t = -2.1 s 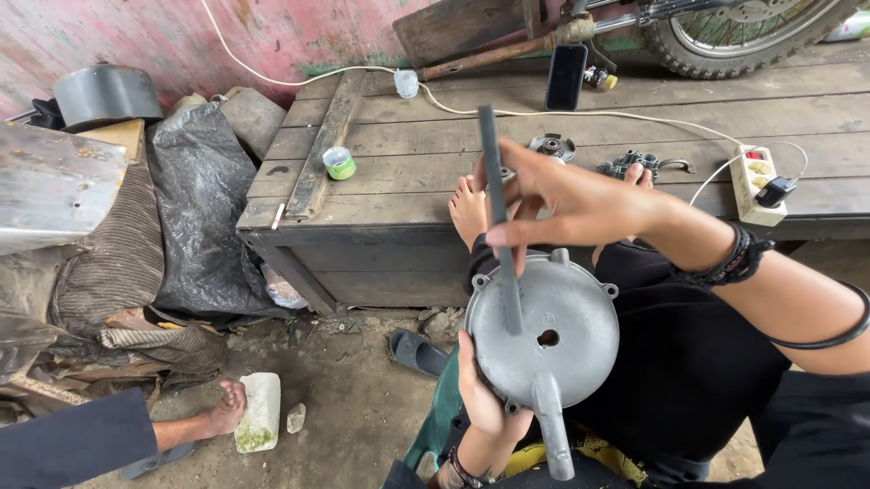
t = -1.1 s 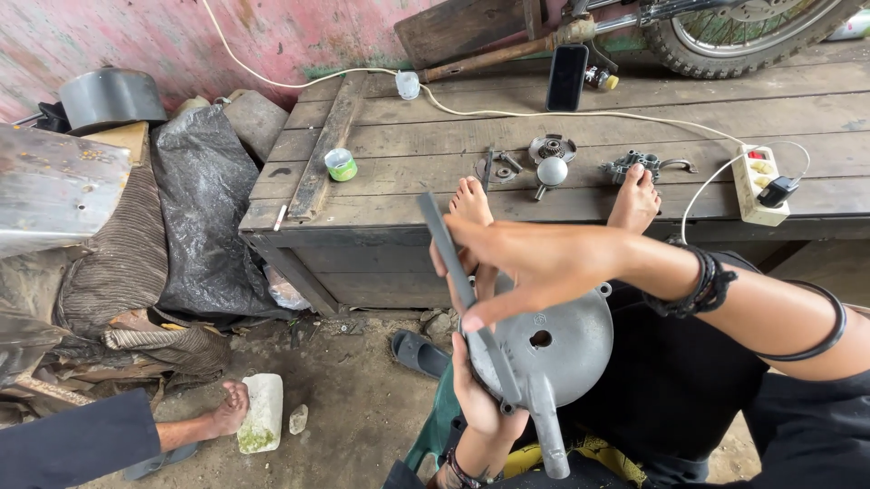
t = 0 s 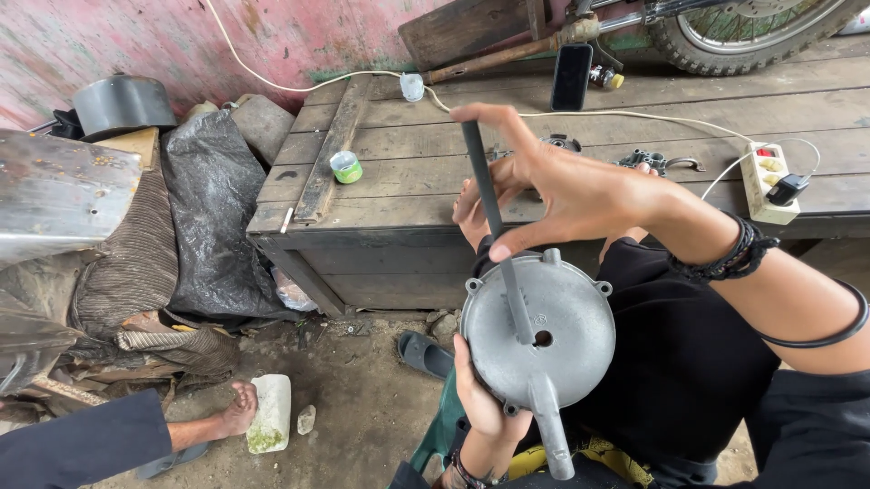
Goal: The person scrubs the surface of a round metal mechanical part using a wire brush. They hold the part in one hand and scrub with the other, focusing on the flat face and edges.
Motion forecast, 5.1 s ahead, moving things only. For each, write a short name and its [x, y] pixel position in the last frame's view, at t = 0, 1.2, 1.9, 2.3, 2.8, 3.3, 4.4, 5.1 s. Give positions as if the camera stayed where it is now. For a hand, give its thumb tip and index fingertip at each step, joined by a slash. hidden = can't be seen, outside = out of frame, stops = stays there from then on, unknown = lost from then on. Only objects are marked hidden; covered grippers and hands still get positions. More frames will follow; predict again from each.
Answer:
long dark-handled wire brush: [496, 231] [484, 238] [483, 244] [490, 223] [485, 235] [483, 257] [493, 227] [484, 241]
right hand: [490, 263]/[447, 121] [474, 267]/[440, 133] [476, 277]/[439, 138] [481, 260]/[458, 111] [477, 276]/[450, 127] [475, 291]/[441, 153] [486, 267]/[457, 116] [474, 278]/[445, 138]

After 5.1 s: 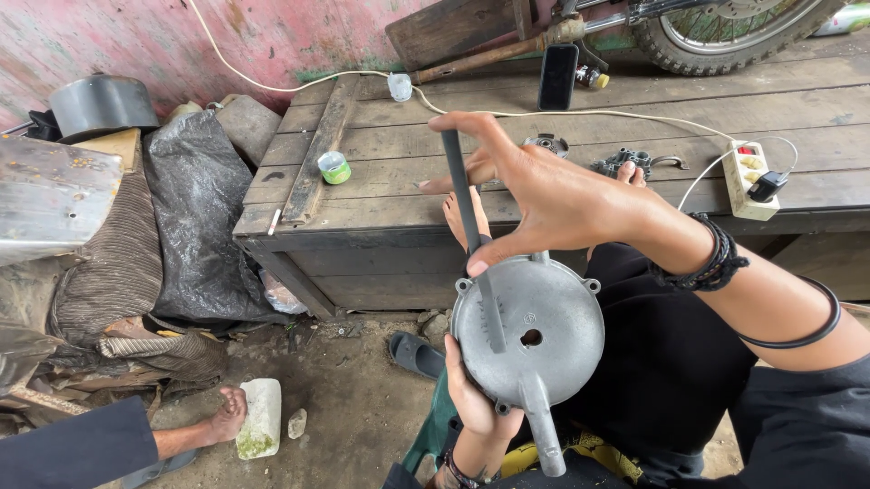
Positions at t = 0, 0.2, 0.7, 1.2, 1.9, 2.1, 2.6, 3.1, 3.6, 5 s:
long dark-handled wire brush: [473, 240] [474, 258] [485, 241] [482, 261] [482, 267] [483, 267] [483, 268] [489, 274] [502, 260] [484, 190]
right hand: [464, 277]/[433, 137] [468, 292]/[428, 156] [482, 282]/[441, 134] [479, 295]/[432, 159] [478, 300]/[436, 165] [477, 301]/[434, 164] [479, 306]/[434, 169] [484, 309]/[428, 177] [503, 293]/[438, 161] [471, 219]/[466, 73]

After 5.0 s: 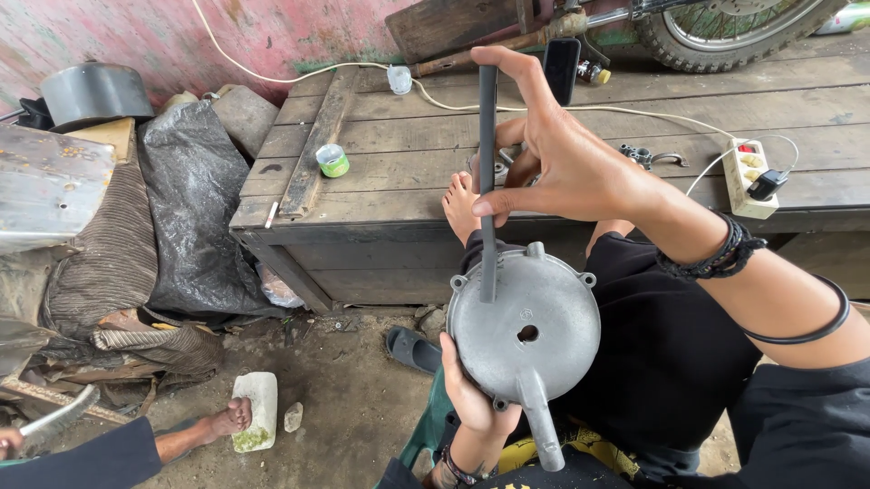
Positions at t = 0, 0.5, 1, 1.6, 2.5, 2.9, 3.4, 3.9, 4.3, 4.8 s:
long dark-handled wire brush: [487, 185] [467, 236] [486, 201] [472, 240] [491, 201] [490, 204] [493, 198] [491, 204] [489, 228] [514, 188]
right hand: [473, 214]/[469, 64] [461, 262]/[431, 117] [473, 239]/[461, 78] [469, 262]/[434, 129] [478, 238]/[469, 89] [481, 242]/[469, 96] [484, 232]/[477, 90] [484, 226]/[473, 103] [486, 253]/[456, 127] [512, 203]/[490, 90]

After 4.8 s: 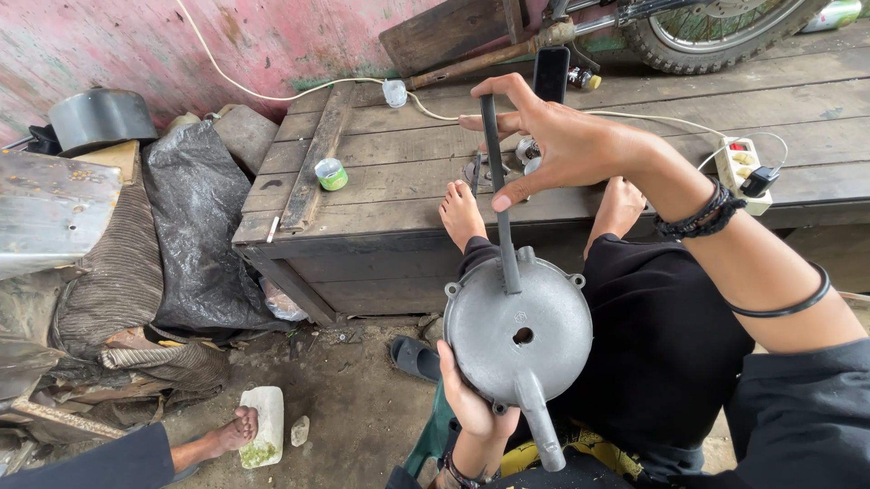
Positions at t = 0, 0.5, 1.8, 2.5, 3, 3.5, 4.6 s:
long dark-handled wire brush: [500, 194] [515, 209] [501, 254] [500, 223] [501, 235] [488, 200] [484, 201]
right hand: [498, 209]/[474, 102] [514, 224]/[473, 121] [499, 279]/[454, 162] [497, 254]/[457, 121] [502, 267]/[462, 142] [481, 232]/[472, 102] [475, 229]/[474, 101]

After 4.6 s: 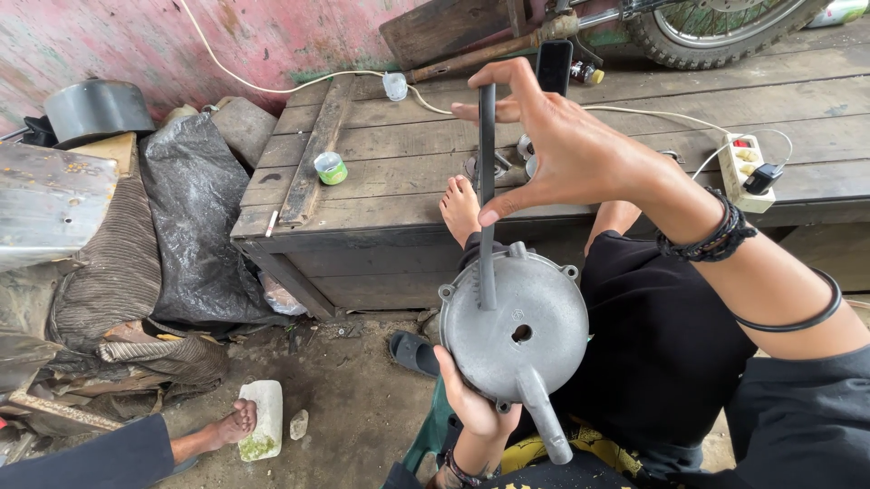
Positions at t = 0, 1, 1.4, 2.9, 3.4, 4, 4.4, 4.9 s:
round gray metal cover with spout: [515, 329] [517, 330] [518, 330] [515, 335] [514, 336] [512, 336] [505, 337] [498, 339]
long dark-handled wire brush: [487, 197] [471, 241] [480, 216] [505, 183] [502, 206] [506, 237] [522, 215] [543, 191]
left hand: [432, 350]/[474, 302] [435, 350]/[477, 302] [435, 352]/[480, 305] [431, 364]/[477, 322] [429, 360]/[472, 316] [425, 359]/[481, 317] [419, 365]/[462, 323] [412, 369]/[462, 329]
right hand: [478, 226]/[478, 94] [469, 278]/[441, 124] [476, 252]/[456, 103] [504, 219]/[489, 56] [500, 249]/[474, 97] [515, 290]/[469, 133] [513, 252]/[492, 126] [524, 195]/[535, 164]

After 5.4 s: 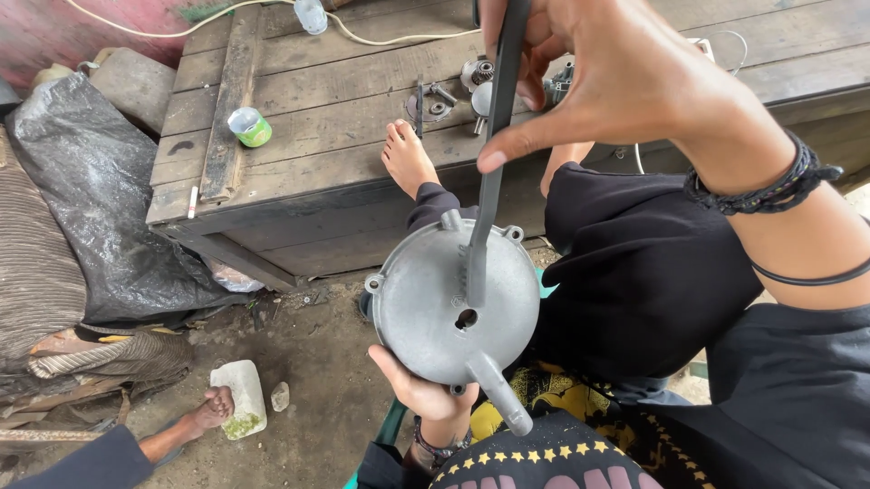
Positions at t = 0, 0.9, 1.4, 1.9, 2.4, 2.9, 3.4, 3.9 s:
round gray metal cover with spout: [457, 304] [465, 302] [467, 301] stops
long dark-handled wire brush: [495, 156] [487, 158] [469, 145] [471, 153] [460, 180] [462, 199] [452, 181] [499, 127]
left hand: [368, 351]/[420, 297] [392, 354]/[422, 301] [444, 361]/[431, 300] [451, 362]/[429, 300] [455, 361]/[430, 290] [451, 359]/[434, 288] [455, 357]/[435, 287] [449, 347]/[432, 283]
right hand: [490, 173]/[495, 52] [479, 109]/[514, 76] [465, 72]/[513, 74] [465, 79]/[512, 75] [444, 105]/[487, 104] [440, 126]/[480, 120] [429, 106]/[478, 96] [491, 50]/[542, 44]

